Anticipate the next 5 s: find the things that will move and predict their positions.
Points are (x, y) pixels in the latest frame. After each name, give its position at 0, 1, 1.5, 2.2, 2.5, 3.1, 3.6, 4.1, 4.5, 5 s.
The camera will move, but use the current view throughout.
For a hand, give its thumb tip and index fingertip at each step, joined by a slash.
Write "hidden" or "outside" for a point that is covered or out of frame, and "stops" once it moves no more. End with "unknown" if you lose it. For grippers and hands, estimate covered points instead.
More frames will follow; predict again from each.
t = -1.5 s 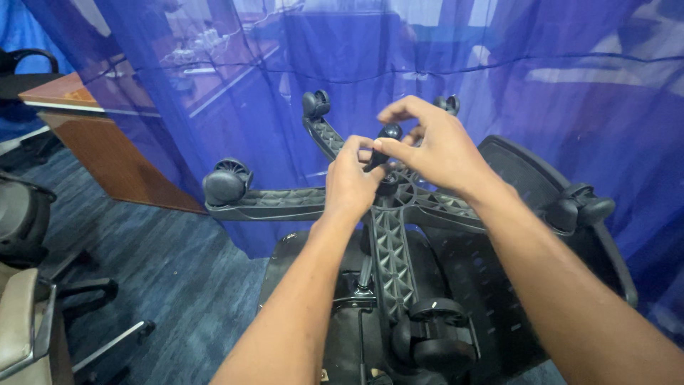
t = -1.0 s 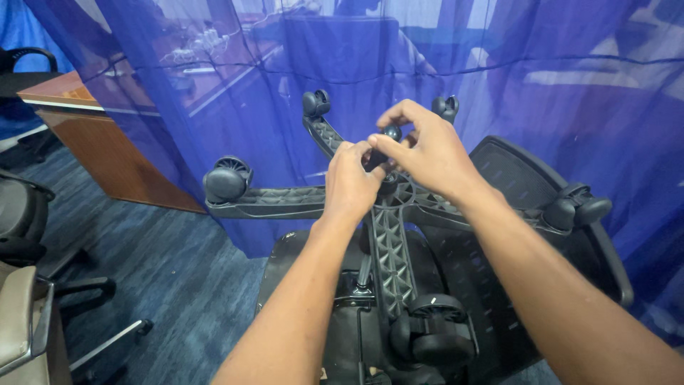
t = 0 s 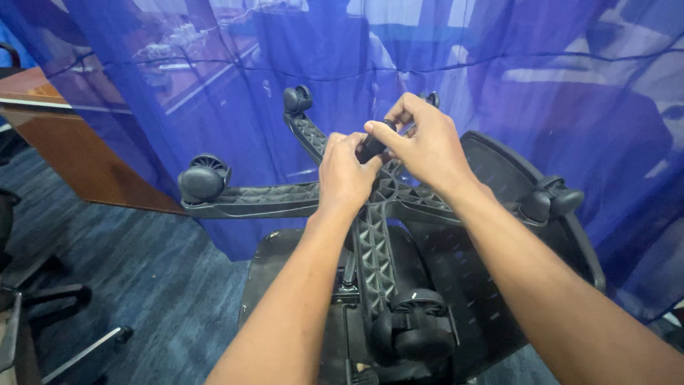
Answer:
black-handled screwdriver: (374, 144) (353, 149) (355, 146) (355, 147) (351, 151) (350, 152) (355, 150) (352, 142) (351, 145) (348, 149)
left hand: (384, 160)/(367, 138) (368, 161)/(355, 149) (366, 159)/(349, 147) (357, 169)/(344, 158) (363, 167)/(347, 153) (365, 163)/(345, 143) (366, 165)/(347, 143) (363, 161)/(349, 141) (355, 161)/(348, 141) (361, 158)/(348, 141)
right hand: (372, 125)/(389, 123) (353, 139)/(355, 109) (357, 144)/(362, 122) (362, 132)/(343, 122) (348, 133)/(365, 121) (348, 141)/(365, 126) (350, 137)/(363, 129) (357, 139)/(352, 118) (351, 133)/(339, 114) (349, 141)/(361, 127)

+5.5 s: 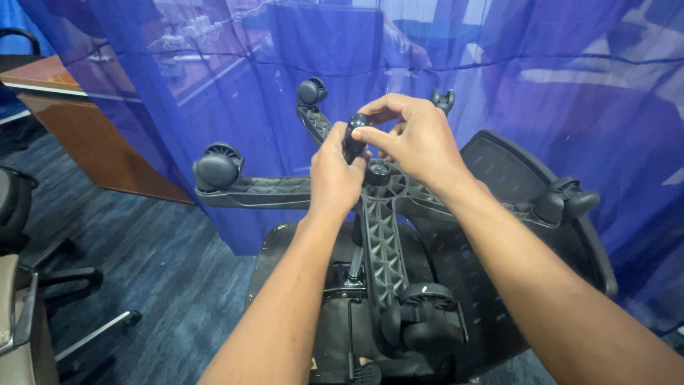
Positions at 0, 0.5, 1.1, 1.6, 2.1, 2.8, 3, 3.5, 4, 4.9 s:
black-handled screwdriver: (354, 141) (358, 146) (362, 147) (364, 135) (363, 142) (366, 133) (368, 141) stops
left hand: (365, 154)/(355, 134) (372, 157)/(353, 134) (371, 161)/(354, 140) (372, 149)/(355, 129) (372, 153)/(357, 126) (376, 147)/(360, 125) (385, 155)/(361, 126) (382, 155)/(360, 130) (373, 152)/(359, 124) (384, 151)/(365, 135)
right hand: (360, 135)/(363, 118) (357, 138)/(355, 121) (362, 131)/(359, 124) (374, 128)/(356, 115) (362, 130)/(367, 111) (372, 128)/(358, 119) (371, 126)/(373, 118) (368, 131)/(365, 118) (370, 132)/(354, 119) (362, 124)/(381, 118)

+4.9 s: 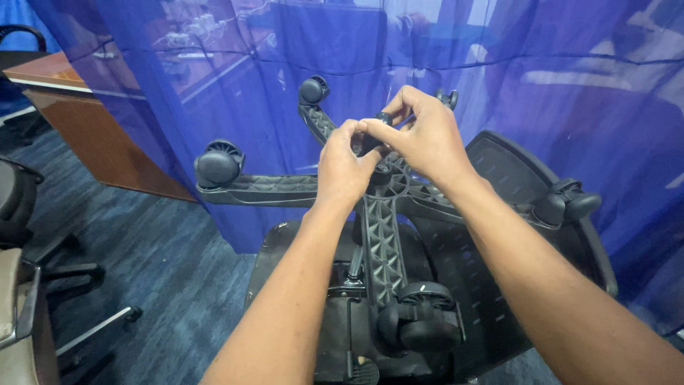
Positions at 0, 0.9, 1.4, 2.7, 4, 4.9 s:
black-handled screwdriver: (371, 139) (374, 134) (375, 132) (363, 133) (352, 125) (349, 129)
left hand: (389, 149)/(370, 133) (386, 148)/(368, 125) (380, 149)/(367, 125) (372, 145)/(354, 126) (361, 142)/(356, 115) (347, 149)/(348, 127)
right hand: (368, 122)/(386, 116) (377, 121)/(377, 112) (380, 124)/(365, 110) (370, 123)/(355, 110) (349, 114)/(347, 113) (356, 123)/(360, 106)

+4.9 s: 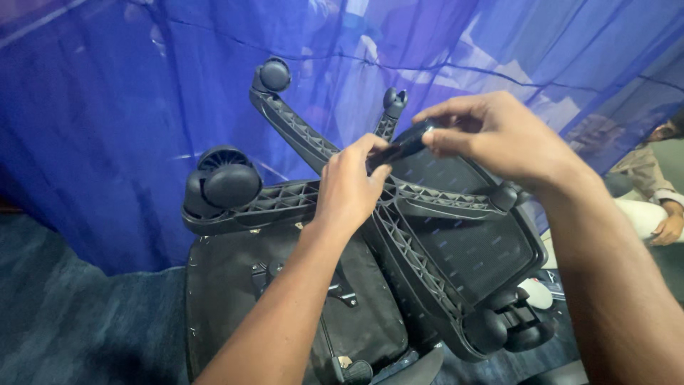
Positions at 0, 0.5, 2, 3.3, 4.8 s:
black-handled screwdriver: (400, 147) (407, 138) (370, 224) (381, 215) (368, 230)
left hand: (389, 167)/(385, 143) (384, 162)/(381, 138) (358, 244)/(347, 213) (355, 232)/(348, 202) (345, 245)/(341, 218)
right hand: (431, 144)/(418, 122) (459, 135)/(439, 119) (418, 212)/(406, 226) (422, 224)/(405, 182) (403, 244)/(385, 220)

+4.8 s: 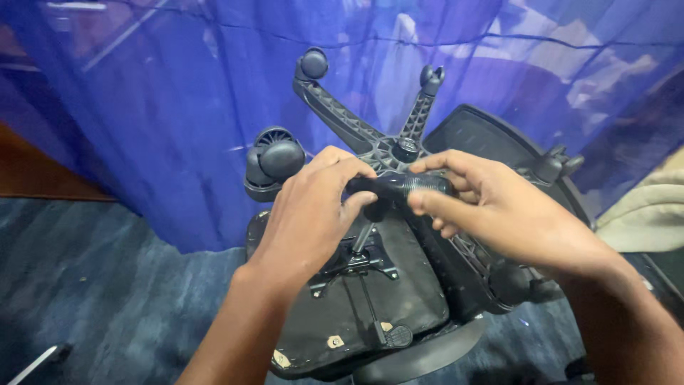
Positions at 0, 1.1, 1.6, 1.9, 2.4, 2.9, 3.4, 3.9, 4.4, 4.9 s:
black-handled screwdriver: (391, 187) (390, 188) (388, 187) (394, 184) (394, 184) (396, 182) (399, 182) (398, 181) (397, 179) (397, 169)
left hand: (369, 199)/(367, 175) (368, 202)/(364, 179) (373, 199)/(372, 166) (385, 205)/(375, 170) (378, 201)/(375, 167) (374, 195)/(379, 166) (374, 191)/(380, 164) (374, 191)/(370, 166) (375, 188)/(372, 163) (375, 182)/(365, 152)
right hand: (422, 199)/(409, 181) (424, 193)/(419, 182) (425, 184)/(428, 212) (431, 182)/(435, 206) (428, 173)/(422, 204) (423, 177)/(419, 197) (422, 175)/(417, 198) (427, 174)/(421, 198) (433, 176)/(433, 193) (436, 181)/(433, 168)

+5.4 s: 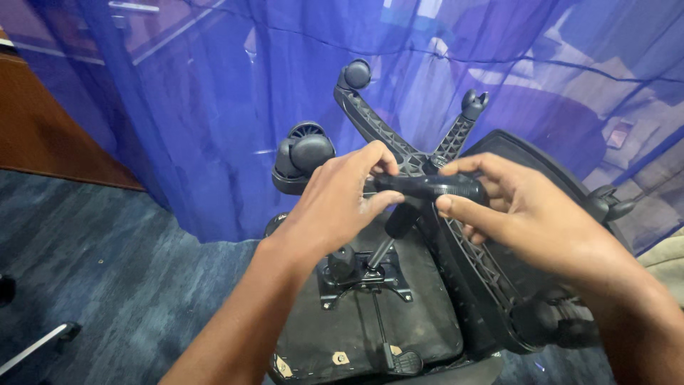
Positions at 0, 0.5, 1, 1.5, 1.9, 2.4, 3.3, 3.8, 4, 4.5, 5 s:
black-handled screwdriver: (419, 186) (418, 185) (420, 180) (417, 176) (416, 181) (410, 185) (405, 187) (405, 167) (406, 169) (400, 164) (406, 168)
left hand: (397, 200)/(388, 167) (395, 197)/(382, 165) (395, 192)/(387, 164) (395, 187)/(383, 160) (394, 195)/(387, 160) (389, 198)/(389, 170) (386, 200)/(390, 174) (379, 181)/(395, 163) (371, 179)/(388, 156) (375, 183)/(389, 153) (381, 184)/(390, 158)
right hand: (448, 203)/(442, 186) (443, 205)/(441, 184) (449, 200)/(449, 180) (444, 200)/(443, 173) (445, 191)/(443, 174) (441, 185)/(444, 209) (426, 198)/(427, 206) (421, 188)/(419, 163) (427, 160)/(428, 185) (427, 163)/(442, 192) (428, 172)/(436, 168)

